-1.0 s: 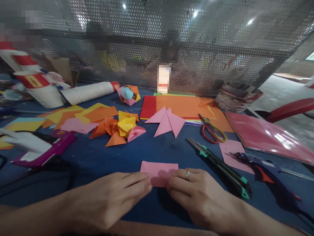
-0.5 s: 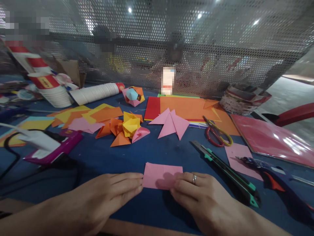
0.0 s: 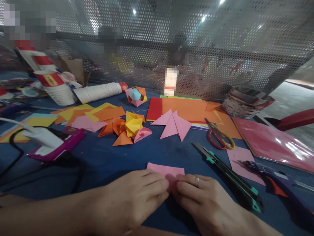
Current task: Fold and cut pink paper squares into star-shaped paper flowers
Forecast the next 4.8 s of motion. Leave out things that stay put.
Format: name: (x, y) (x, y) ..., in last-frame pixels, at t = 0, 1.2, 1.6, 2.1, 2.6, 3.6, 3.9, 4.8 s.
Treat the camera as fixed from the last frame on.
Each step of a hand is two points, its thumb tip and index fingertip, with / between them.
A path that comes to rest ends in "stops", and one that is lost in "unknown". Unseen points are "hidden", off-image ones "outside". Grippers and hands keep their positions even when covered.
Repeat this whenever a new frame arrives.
pink origami paper square: (166, 176) (165, 177) (166, 177) (165, 179) (162, 179) (161, 183) (162, 187) (164, 190)
left hand: (159, 211)/(168, 197) (148, 213)/(165, 195) (135, 196)/(158, 194) (119, 193)/(148, 192) (155, 143)/(165, 150) (168, 175)/(174, 162) (167, 187)/(176, 168) (165, 182)/(177, 166)
right hand: (182, 201)/(173, 204) (180, 204)/(166, 196) (187, 204)/(177, 204) (202, 200)/(187, 203) (164, 176)/(166, 159) (183, 169)/(167, 167) (183, 171)/(167, 172) (183, 175)/(169, 179)

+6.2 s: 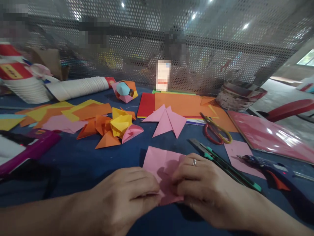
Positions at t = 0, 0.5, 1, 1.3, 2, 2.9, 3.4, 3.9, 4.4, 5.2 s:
pink origami paper square: (164, 174) (159, 173) (158, 172) (159, 170) (160, 170) (162, 172) (163, 173) (163, 173) (163, 176) (165, 174)
left hand: (149, 212)/(164, 205) (154, 218)/(164, 208) (152, 215)/(163, 208) (154, 200)/(168, 198) (167, 201)/(172, 202) (165, 202)/(171, 205) (165, 202)/(165, 208) (161, 212)/(163, 216) (135, 177)/(166, 184) (158, 182)/(157, 186)
right hand: (180, 191)/(178, 200) (168, 177)/(177, 183) (169, 174)/(175, 181) (169, 176)/(176, 182) (169, 176)/(175, 181) (183, 179)/(173, 174) (185, 179)/(174, 173) (190, 177)/(175, 176) (189, 177)/(176, 186) (183, 209)/(160, 209)

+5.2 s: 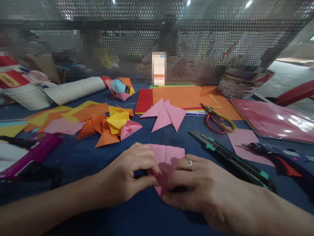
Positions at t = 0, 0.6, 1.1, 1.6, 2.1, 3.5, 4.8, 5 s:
left hand: (158, 175)/(157, 179) (158, 174)/(157, 179) (161, 174)/(166, 165) (156, 165)/(156, 152) (158, 187)/(165, 193) (156, 189)/(158, 196) (149, 219)/(162, 201) (149, 219)/(162, 199)
right hand: (184, 201)/(160, 202) (182, 202)/(162, 208) (184, 204)/(159, 200) (177, 212)/(160, 209) (174, 199)/(166, 210) (170, 184)/(171, 177) (174, 171)/(173, 175) (173, 171)/(173, 175)

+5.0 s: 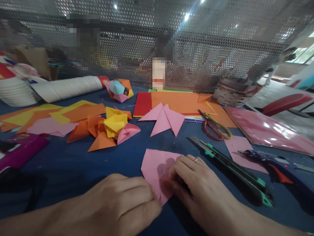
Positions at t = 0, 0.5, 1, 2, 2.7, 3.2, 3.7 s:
left hand: (151, 235)/(163, 211) (168, 223)/(173, 210) (166, 231)/(173, 211) (156, 222)/(163, 217) (155, 219)/(164, 218) (157, 214)/(162, 213) (133, 192)/(152, 186)
right hand: (172, 178)/(173, 183) (171, 179)/(173, 184) (176, 185)/(169, 173) (170, 192)/(171, 167) (189, 175)/(176, 165) (181, 194)/(163, 197) (182, 195)/(158, 192)

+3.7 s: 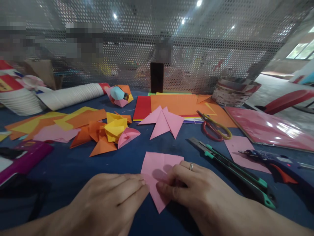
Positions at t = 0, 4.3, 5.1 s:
pink origami paper square: (161, 177) (169, 173) (169, 171)

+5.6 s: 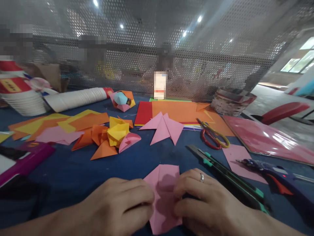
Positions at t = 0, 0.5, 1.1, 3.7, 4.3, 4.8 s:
pink origami paper square: (164, 197) (159, 196) (157, 193) (161, 181) (164, 188) (163, 191)
left hand: (145, 202)/(150, 218) outside outside unknown
right hand: (180, 207)/(174, 224) (165, 207)/(169, 209) (162, 192)/(169, 197) (198, 185)/(177, 184) (188, 199)/(181, 209) (178, 219)/(177, 219)

